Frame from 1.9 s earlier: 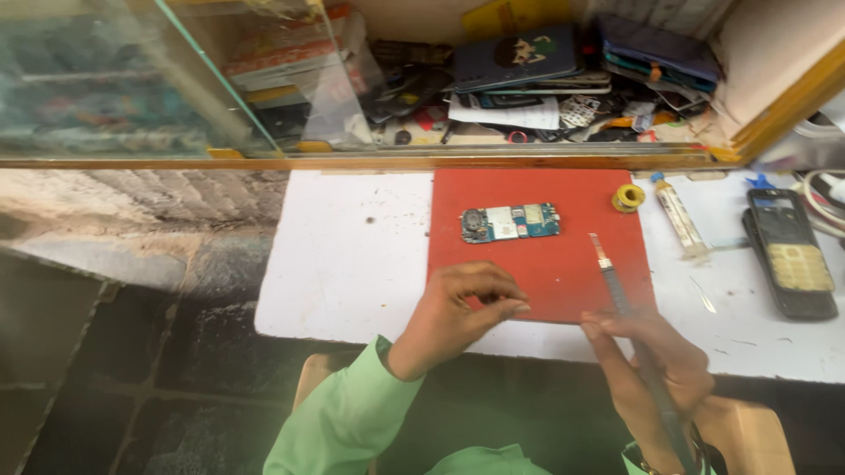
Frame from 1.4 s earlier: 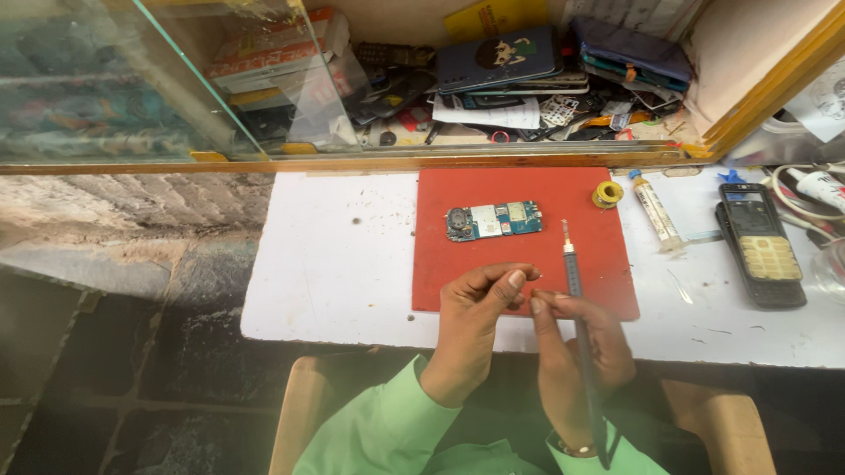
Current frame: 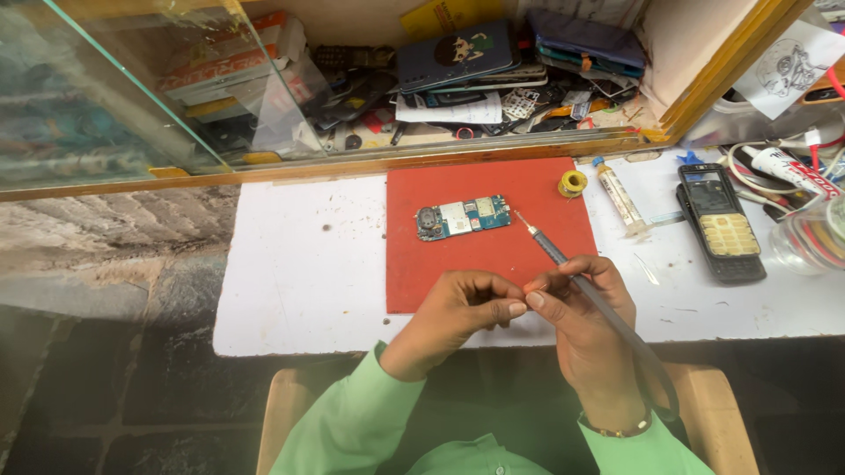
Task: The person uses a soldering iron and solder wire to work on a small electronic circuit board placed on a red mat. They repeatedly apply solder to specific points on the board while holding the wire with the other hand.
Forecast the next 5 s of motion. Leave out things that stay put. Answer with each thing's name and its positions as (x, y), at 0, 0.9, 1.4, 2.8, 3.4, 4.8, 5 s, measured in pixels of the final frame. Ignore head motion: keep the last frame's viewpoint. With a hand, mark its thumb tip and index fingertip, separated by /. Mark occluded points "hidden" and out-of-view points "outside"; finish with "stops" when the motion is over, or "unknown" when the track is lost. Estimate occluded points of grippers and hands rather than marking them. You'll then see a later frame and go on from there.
soldering iron with dark handle: (584, 284) (681, 295) (677, 292) (631, 313) (576, 333) (562, 326) (562, 328)
short thin wire: (526, 301) hidden hidden (509, 272) (493, 277) stops
left hand: (518, 310)/(520, 308) (542, 197)/(534, 201) (539, 189)/(533, 193) (501, 275)/(494, 278) (481, 287)/(476, 287) stops
right hand: (541, 298)/(565, 268) (632, 281)/(673, 272) (630, 280)/(670, 271) (619, 307)/(613, 291) (548, 318)/(556, 302) (539, 311)/(544, 294) (538, 316)/(542, 297)

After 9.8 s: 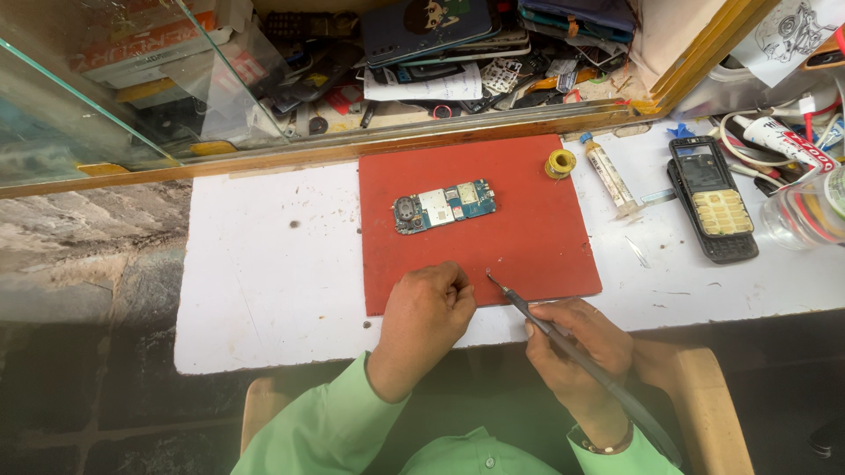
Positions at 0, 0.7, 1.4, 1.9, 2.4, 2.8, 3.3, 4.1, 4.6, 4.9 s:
soldering iron with dark handle: (557, 338) (557, 337) (597, 312) (557, 309) (577, 284) (587, 294) (589, 326) (548, 342) stops
short thin wire: (478, 277) (478, 276) (485, 294) (497, 324) (514, 290) (492, 291) (478, 277) stops
left hand: (466, 291)/(460, 294) (465, 290)/(460, 293) (475, 292)/(469, 299) (481, 327)/(477, 331) (507, 322)/(504, 286) (485, 297)/(479, 300) (470, 285)/(462, 290) (465, 289)/(460, 291) stops
right hand: (534, 323)/(538, 304) (534, 322)/(539, 303) (577, 307)/(574, 282) (516, 329)/(528, 295) (537, 293)/(547, 265) (545, 281)/(550, 254) (570, 315)/(563, 292) (522, 322)/(530, 301) stops

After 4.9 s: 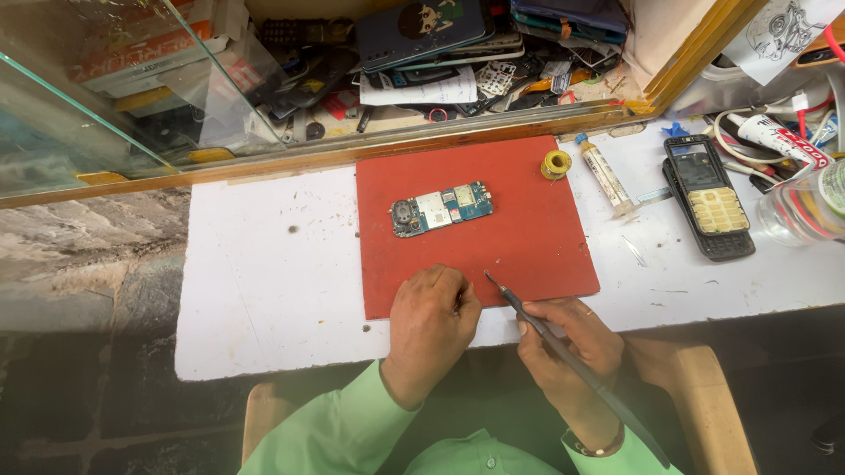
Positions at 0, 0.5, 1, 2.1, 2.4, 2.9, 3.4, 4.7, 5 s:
soldering iron with dark handle: (551, 340) (552, 339) (556, 336) (572, 329) (583, 336) (657, 265) (651, 267) (609, 304) (656, 281)
right hand: (526, 323)/(532, 301) (526, 323)/(531, 303) (531, 320)/(538, 300) (540, 307)/(549, 290) (560, 311)/(565, 297) (627, 237)/(627, 232) (630, 244)/(623, 241) (583, 288)/(588, 262) (637, 267)/(626, 264)

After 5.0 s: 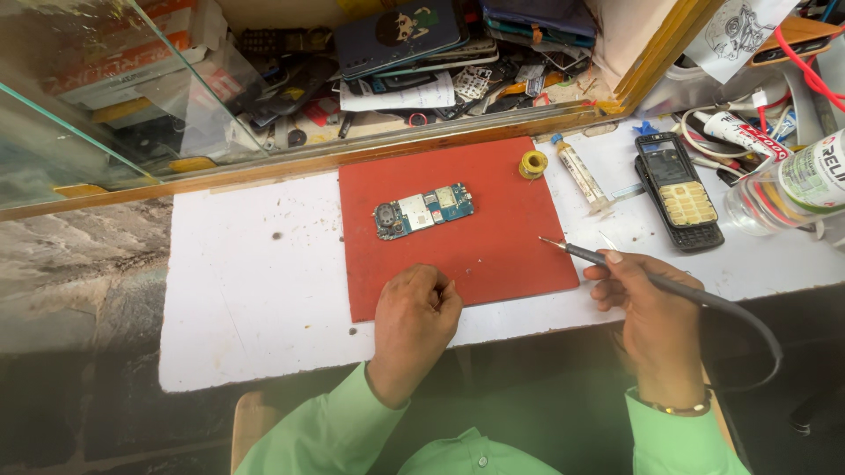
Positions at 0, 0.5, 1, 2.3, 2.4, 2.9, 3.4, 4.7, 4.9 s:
soldering iron with dark handle: (631, 272) (643, 297) (596, 270) (622, 227) (615, 230) (581, 284) (644, 234) (571, 385) (551, 384)
right hand: (612, 259)/(602, 257) (622, 281)/(617, 269) (564, 254)/(564, 233) (600, 208)/(588, 215) (594, 214)/(585, 213) (554, 266)/(560, 240) (627, 213)/(619, 226) (567, 387)/(548, 367) (539, 376)/(536, 361)

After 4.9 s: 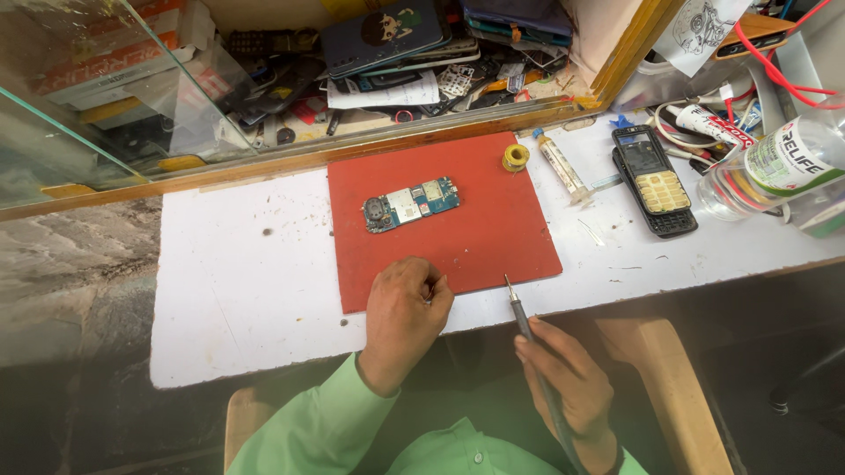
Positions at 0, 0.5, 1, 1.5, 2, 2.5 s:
soldering iron with dark handle: (537, 359) (594, 338) (584, 341) (545, 342) (606, 322) (628, 310)
right hand: (526, 352)/(523, 337) (584, 327)/(584, 319) (567, 323)/(578, 312) (530, 333)/(531, 320) (604, 302)/(594, 298) (620, 298)/(612, 283)

